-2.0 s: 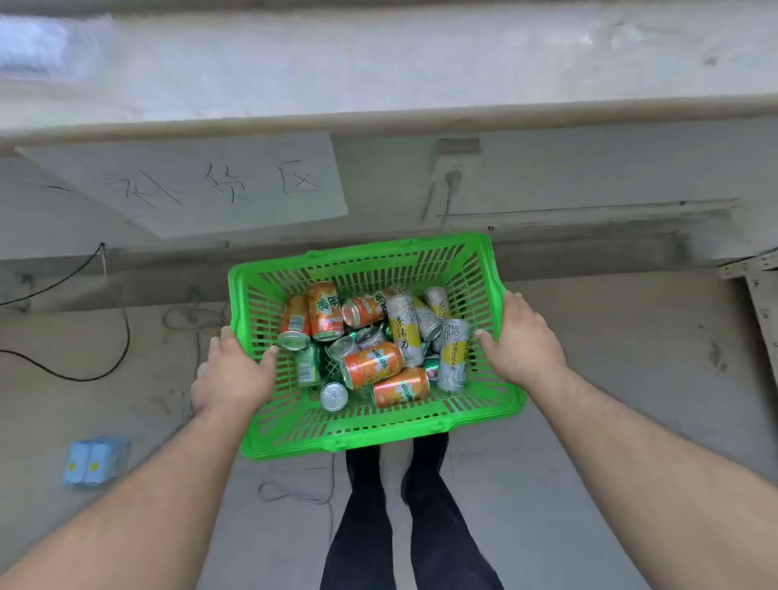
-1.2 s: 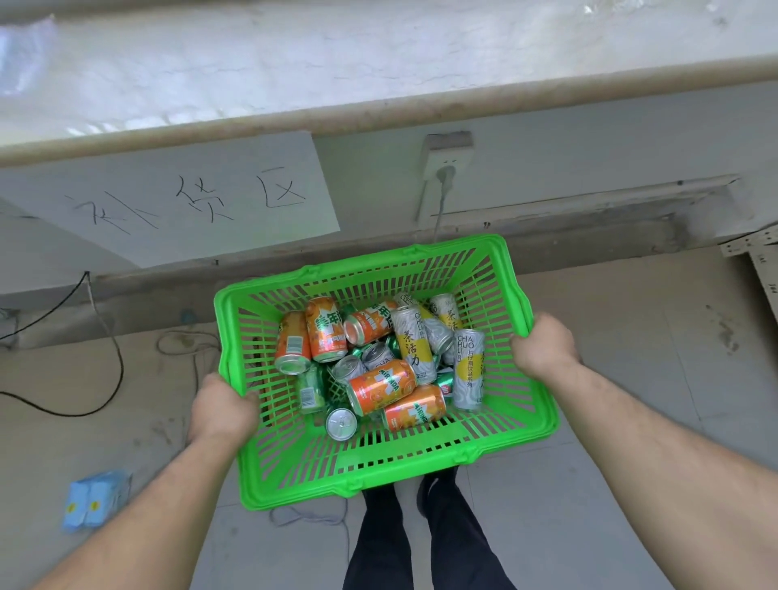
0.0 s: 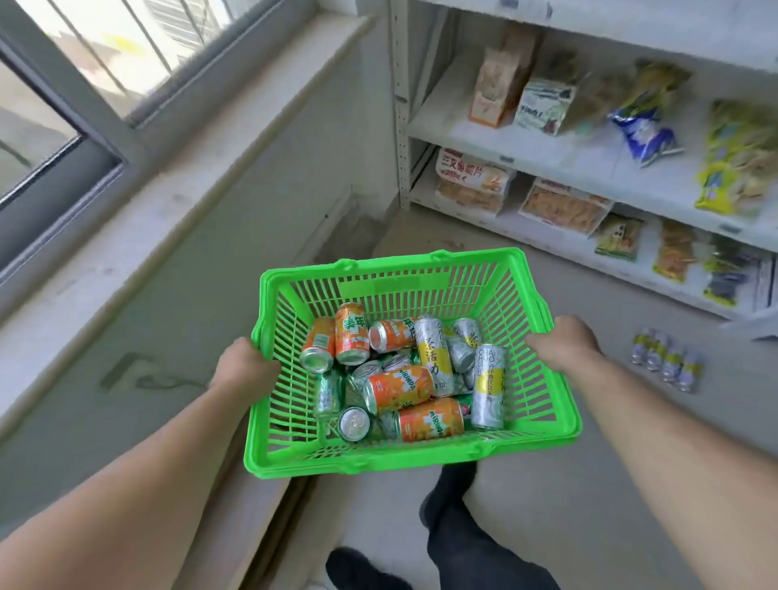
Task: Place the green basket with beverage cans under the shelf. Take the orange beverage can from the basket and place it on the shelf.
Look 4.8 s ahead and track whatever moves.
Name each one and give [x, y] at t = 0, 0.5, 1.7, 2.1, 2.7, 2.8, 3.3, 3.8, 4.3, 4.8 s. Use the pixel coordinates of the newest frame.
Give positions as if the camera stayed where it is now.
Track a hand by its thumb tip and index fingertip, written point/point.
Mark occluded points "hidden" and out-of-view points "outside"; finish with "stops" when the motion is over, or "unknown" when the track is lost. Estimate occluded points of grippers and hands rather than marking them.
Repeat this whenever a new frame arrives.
green plastic basket: [407, 365] [458, 277] [442, 222] [435, 228] [424, 232] [423, 231] [425, 232] [432, 229] stops
orange Mirinda can: [399, 389] [399, 389] [399, 389] [399, 389] [399, 389] [399, 389] [399, 389] [399, 389] [399, 389] [423, 244]
orange Mirinda can: [429, 421] [429, 421] [429, 421] [429, 421] [429, 421] [429, 421] [429, 421] [429, 421] [429, 421] [426, 255]
left hand: [271, 365]/[260, 364] [344, 244]/[335, 240] [384, 191]/[379, 188] [386, 201]/[380, 196] [382, 205]/[377, 204] [382, 204]/[376, 203] [384, 209]/[377, 208] [386, 215]/[379, 206] [415, 233]/[416, 221] [416, 250]/[424, 237]
right hand: [525, 340]/[536, 347] [577, 273]/[585, 282] [506, 228]/[508, 233] [490, 236]/[492, 238] [474, 245]/[478, 250] [473, 244]/[476, 249] [474, 246]/[477, 251] [476, 240]/[489, 241] [444, 243]/[454, 246] [432, 250]/[436, 258]

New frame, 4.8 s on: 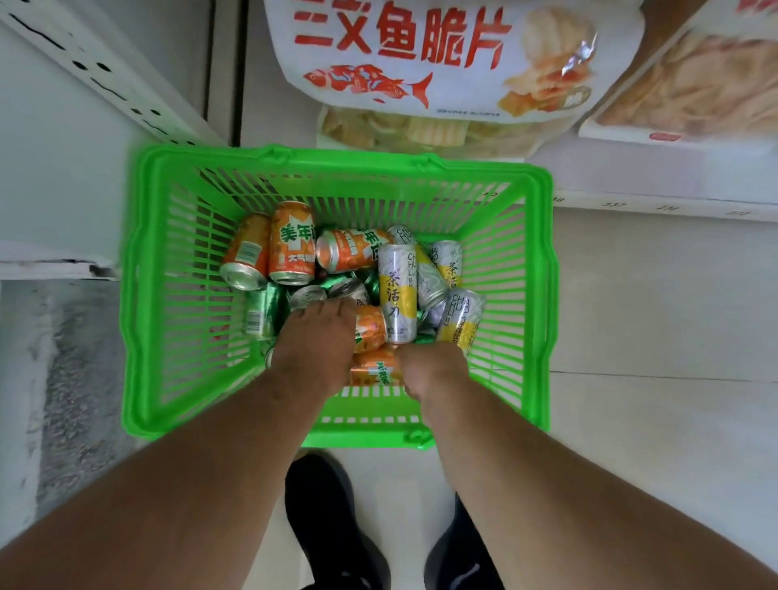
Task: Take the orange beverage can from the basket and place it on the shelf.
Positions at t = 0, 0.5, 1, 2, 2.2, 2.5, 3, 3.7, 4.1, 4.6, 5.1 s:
orange Mirinda can: [355, 328] [350, 321] [315, 325] hidden hidden hidden hidden hidden hidden hidden hidden
orange Mirinda can: [379, 367] [388, 341] [398, 334] hidden hidden hidden hidden hidden hidden hidden hidden
left hand: [345, 360]/[348, 302] [364, 351]/[343, 303] [344, 342]/[325, 321] unknown
right hand: [394, 353]/[409, 358] [373, 331]/[376, 339] [367, 343]/[389, 335] unknown

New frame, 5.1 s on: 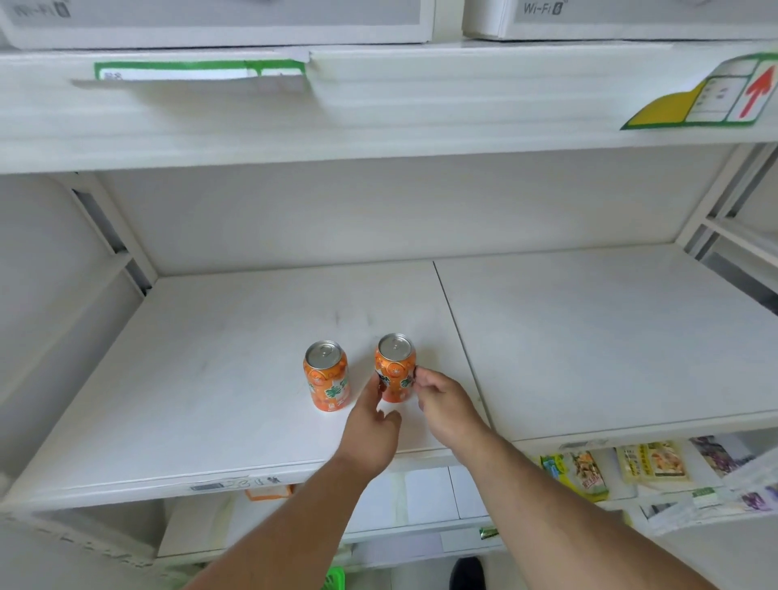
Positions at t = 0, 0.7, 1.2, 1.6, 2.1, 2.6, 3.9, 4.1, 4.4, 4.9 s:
orange Mirinda can: [326, 376] [326, 376] [326, 376] [326, 376] [326, 376] [326, 376] [389, 363] [389, 363] [389, 345] [386, 305]
orange Mirinda can: [395, 367] [391, 310] [385, 293] [380, 277] stops
left hand: [391, 418]/[390, 370] [392, 337]/[385, 312] [387, 319]/[377, 296] [391, 295]/[382, 281] [388, 309]/[369, 284] [357, 428]/[347, 402] [365, 398]/[358, 375] [373, 390]/[372, 367] [373, 368]/[372, 348] [376, 319]/[378, 301]
right hand: [423, 387]/[398, 379] [408, 329]/[386, 316] [405, 310]/[387, 299] [395, 301]/[376, 287] [402, 309]/[383, 299] [377, 378]/[367, 375] [414, 379]/[390, 374] [411, 380]/[387, 362] [410, 359]/[388, 338] [401, 319]/[382, 304]

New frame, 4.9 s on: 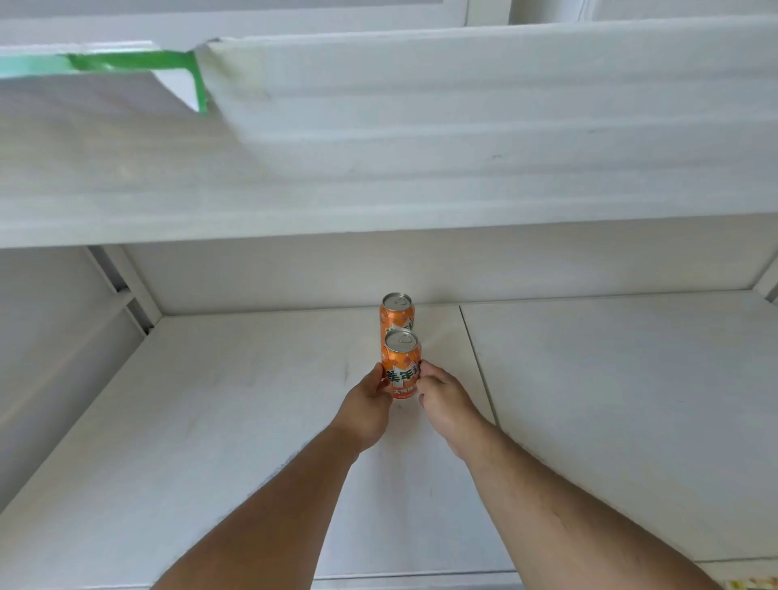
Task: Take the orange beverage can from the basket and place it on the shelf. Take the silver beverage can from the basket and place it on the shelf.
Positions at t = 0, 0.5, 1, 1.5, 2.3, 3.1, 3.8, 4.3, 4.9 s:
left hand: [388, 384]/[392, 359] [387, 369]/[402, 348] [375, 408]/[359, 378] [249, 577]/[225, 510] outside outside outside outside outside
right hand: [419, 384]/[397, 362] [417, 365]/[397, 348] [419, 392]/[415, 376] [301, 557]/[328, 486] outside outside outside outside outside

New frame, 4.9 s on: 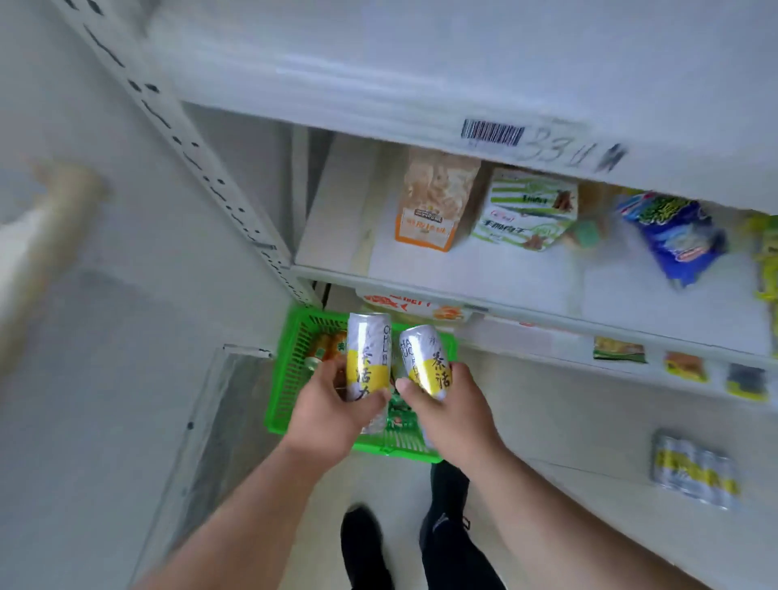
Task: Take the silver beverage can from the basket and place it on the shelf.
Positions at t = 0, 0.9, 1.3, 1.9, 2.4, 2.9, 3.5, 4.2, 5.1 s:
silver and yellow can: [368, 367] hidden hidden outside outside outside outside outside outside
silver and yellow can: [428, 371] outside outside outside outside outside stops

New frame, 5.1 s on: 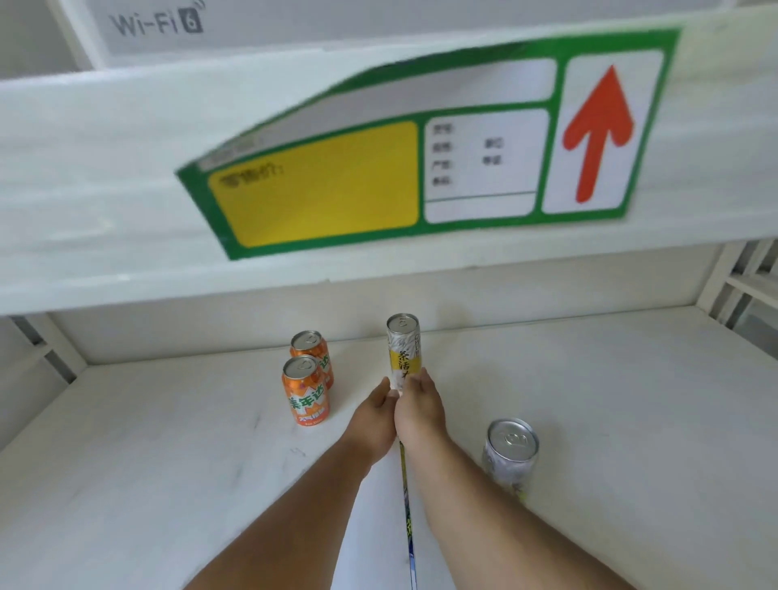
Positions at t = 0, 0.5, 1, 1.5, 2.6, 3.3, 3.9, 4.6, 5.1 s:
silver and yellow can: [509, 461] [509, 461] [503, 464] [435, 461] [413, 396] [408, 373] stops
left hand: [398, 392]/[387, 375] [431, 505]/[425, 476] [476, 492]/[466, 463] [416, 494]/[424, 465] [402, 425]/[406, 400] [402, 401]/[393, 380] [305, 533]/[293, 490] outside outside
right hand: [413, 381]/[409, 369] [497, 544]/[472, 554] [529, 486]/[507, 475] [459, 482]/[431, 481] [432, 404]/[413, 412] [427, 380]/[411, 386] [341, 505]/[364, 473] outside outside

